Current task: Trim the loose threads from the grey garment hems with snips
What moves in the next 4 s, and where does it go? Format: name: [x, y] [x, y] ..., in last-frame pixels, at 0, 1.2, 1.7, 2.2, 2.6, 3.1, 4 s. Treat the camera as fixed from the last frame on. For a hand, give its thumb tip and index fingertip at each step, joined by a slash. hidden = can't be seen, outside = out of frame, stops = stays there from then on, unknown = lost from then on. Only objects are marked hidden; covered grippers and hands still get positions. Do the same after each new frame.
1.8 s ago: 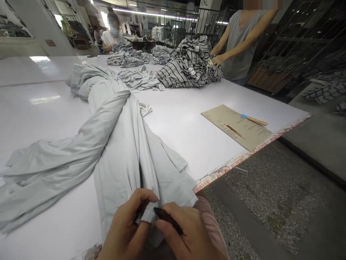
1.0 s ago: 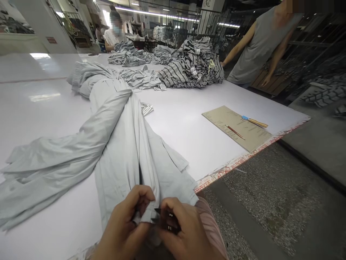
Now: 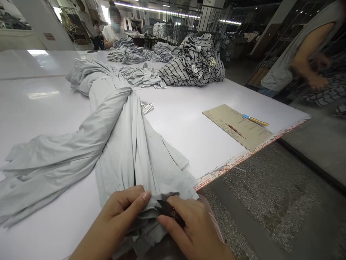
black thread snips: [170, 212] [172, 209] [213, 184] [198, 207] [194, 222] [188, 227] [191, 219]
light grey garment: [135, 157] [135, 156] [85, 133] hidden hidden hidden hidden
left hand: [154, 189]/[136, 216] [153, 195]/[149, 215] unknown
right hand: [161, 213]/[169, 219] [167, 207]/[174, 218] [204, 182]/[208, 190] [191, 211]/[191, 210] [185, 226]/[187, 227] [180, 230]/[183, 234] [184, 217]/[185, 219]

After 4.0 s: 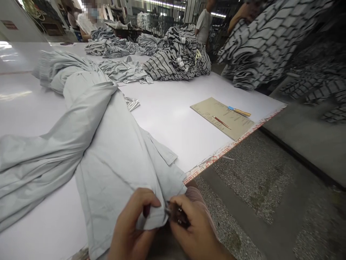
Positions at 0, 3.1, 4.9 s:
black thread snips: [178, 214] [187, 125] [175, 231]
tan cardboard sheet: [222, 118] [193, 124] [192, 124]
right hand: [171, 214]/[172, 215] [185, 123]/[186, 119] [162, 233]/[167, 231]

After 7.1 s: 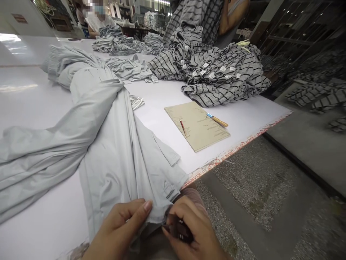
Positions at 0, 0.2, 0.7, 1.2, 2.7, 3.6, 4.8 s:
black thread snips: [178, 228] [182, 228] [178, 220] [195, 204] [151, 210] [148, 215] [156, 213]
light grey garment: [120, 159] [119, 158] [120, 159] [119, 157] [115, 153] [113, 158] [112, 156]
left hand: [154, 200]/[145, 232] [155, 198]/[150, 225] [148, 203]/[145, 223] [164, 192]/[164, 194] [132, 202]/[135, 179] [139, 202]/[134, 193] [135, 198]/[123, 221]
right hand: [166, 226]/[169, 229] [167, 237]/[176, 232] [168, 220]/[176, 228] [185, 202]/[189, 209] [146, 217]/[145, 210] [136, 222]/[141, 222] [144, 221]/[152, 225]

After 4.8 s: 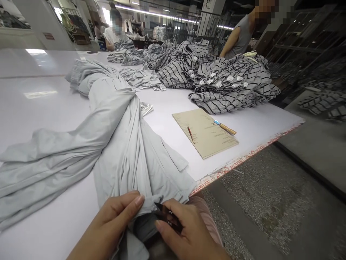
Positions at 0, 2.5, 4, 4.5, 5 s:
black thread snips: [168, 217] [174, 224] [173, 222] [169, 224] [169, 224]
left hand: [150, 200]/[139, 221] [152, 220]/[152, 219] [154, 200]/[139, 226] [156, 204]/[138, 232] [158, 205]/[136, 228]
right hand: [157, 224]/[164, 229] [169, 230]/[170, 232] [160, 230]/[167, 231] [160, 229]/[170, 233] [166, 227]/[171, 234]

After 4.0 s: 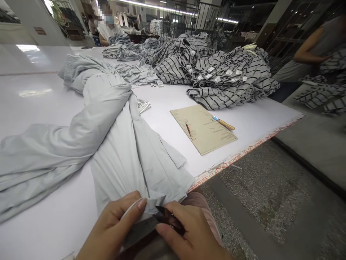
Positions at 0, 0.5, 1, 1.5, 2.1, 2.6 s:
black thread snips: [170, 219] [166, 221] [166, 221] [193, 198] [183, 203] [179, 220]
left hand: [150, 198]/[135, 224] [152, 202]/[134, 231] [153, 202]/[132, 226] [117, 207]/[133, 207] [164, 204]/[161, 216] [150, 214]/[158, 194]
right hand: [157, 227]/[164, 228] [156, 227]/[167, 229] [162, 225]/[168, 230] [183, 198]/[187, 203] [175, 206]/[175, 203] [172, 225]/[174, 227]

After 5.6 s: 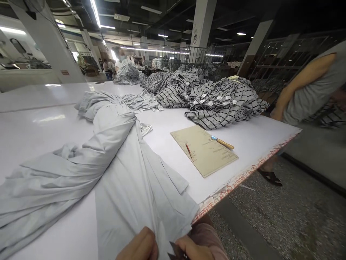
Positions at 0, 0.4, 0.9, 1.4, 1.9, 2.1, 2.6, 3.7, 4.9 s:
black thread snips: hidden [192, 257] outside outside [182, 252] [189, 247] [184, 234] outside [205, 225]

